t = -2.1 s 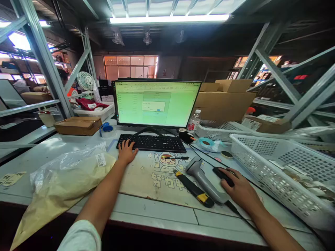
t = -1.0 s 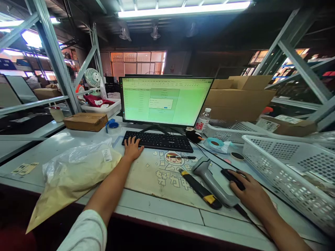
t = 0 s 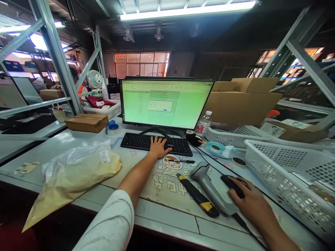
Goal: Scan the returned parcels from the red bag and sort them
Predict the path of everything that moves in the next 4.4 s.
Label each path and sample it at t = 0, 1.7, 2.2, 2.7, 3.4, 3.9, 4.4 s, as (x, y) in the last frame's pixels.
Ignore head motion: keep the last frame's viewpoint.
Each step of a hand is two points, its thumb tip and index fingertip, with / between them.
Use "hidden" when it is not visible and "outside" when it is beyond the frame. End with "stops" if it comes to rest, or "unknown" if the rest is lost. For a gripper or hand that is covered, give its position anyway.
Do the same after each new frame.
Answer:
cream and white plastic beauty bag: (76, 174) (76, 174) (81, 173) (107, 178) (130, 192) outside (93, 151)
beige bra: hidden hidden hidden hidden hidden (100, 237) (97, 160)
black bra: hidden hidden hidden (101, 162) (107, 198) (115, 246) (117, 179)
black computer mouse: (233, 186) (232, 185) (232, 186) (234, 188) (237, 192) stops

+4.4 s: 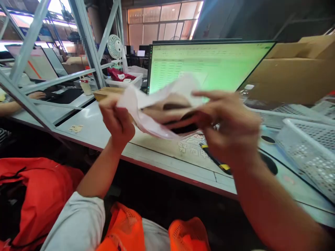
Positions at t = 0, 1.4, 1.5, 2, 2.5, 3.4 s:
cream and white plastic beauty bag: (160, 108) (141, 146) (141, 145) (133, 138) (137, 136) (137, 151)
beige bra: (165, 114) (161, 157) (154, 165) (156, 153) (149, 157) (150, 161)
right hand: (197, 118)/(189, 120) (168, 157)/(165, 155) (166, 160)/(159, 160) (169, 151)/(164, 145) (161, 152)/(162, 148) (168, 153)/(167, 146)

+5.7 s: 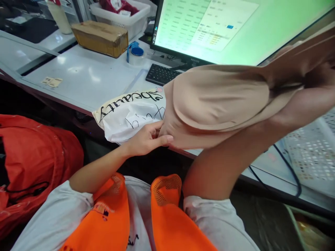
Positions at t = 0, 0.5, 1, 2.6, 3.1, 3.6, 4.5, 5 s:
cream and white plastic beauty bag: (133, 115) (133, 115) (133, 115) (135, 139) (148, 113) (130, 94) (150, 116) (117, 97)
beige bra: (230, 103) (224, 110) (169, 142) hidden hidden (157, 117) hidden hidden
left hand: (176, 137)/(171, 135) (164, 136)/(165, 128) (155, 133)/(158, 125) (166, 98)/(158, 114) (213, 102)/(208, 104) (145, 39)/(141, 54) (161, 65)/(158, 73) unknown

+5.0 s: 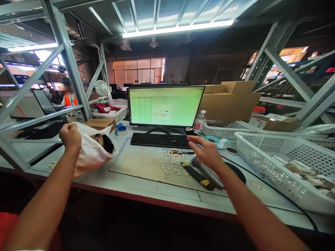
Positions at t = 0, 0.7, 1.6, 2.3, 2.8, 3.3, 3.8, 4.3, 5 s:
cream and white plastic beauty bag: (110, 165) (84, 154) stops
black computer mouse: (237, 173) (227, 170) (228, 170) (227, 169) stops
right hand: (191, 143)/(187, 139) (226, 170)/(222, 163) (225, 171)/(222, 164) (225, 170)/(223, 163) (224, 170)/(224, 163) (223, 170)/(224, 163) (224, 169)/(224, 163) (223, 170)/(222, 163) (223, 170)/(221, 163)

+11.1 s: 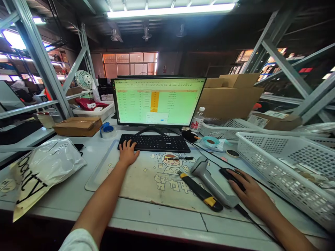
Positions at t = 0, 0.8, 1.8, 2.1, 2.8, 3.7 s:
cream and white plastic beauty bag: (47, 170) (47, 170) (78, 187) (95, 197) (97, 195) (88, 216)
beige bra: hidden hidden (94, 176) (113, 187) hidden hidden
black bra: hidden hidden (113, 183) (124, 200) (113, 203) (126, 191)
black computer mouse: (232, 179) (233, 179) (231, 189) (230, 194) stops
left hand: (138, 150)/(136, 144) (138, 150)/(136, 143) (69, 177)/(74, 175) (94, 186)/(101, 180) (82, 201)/(90, 194) (74, 202)/(80, 186)

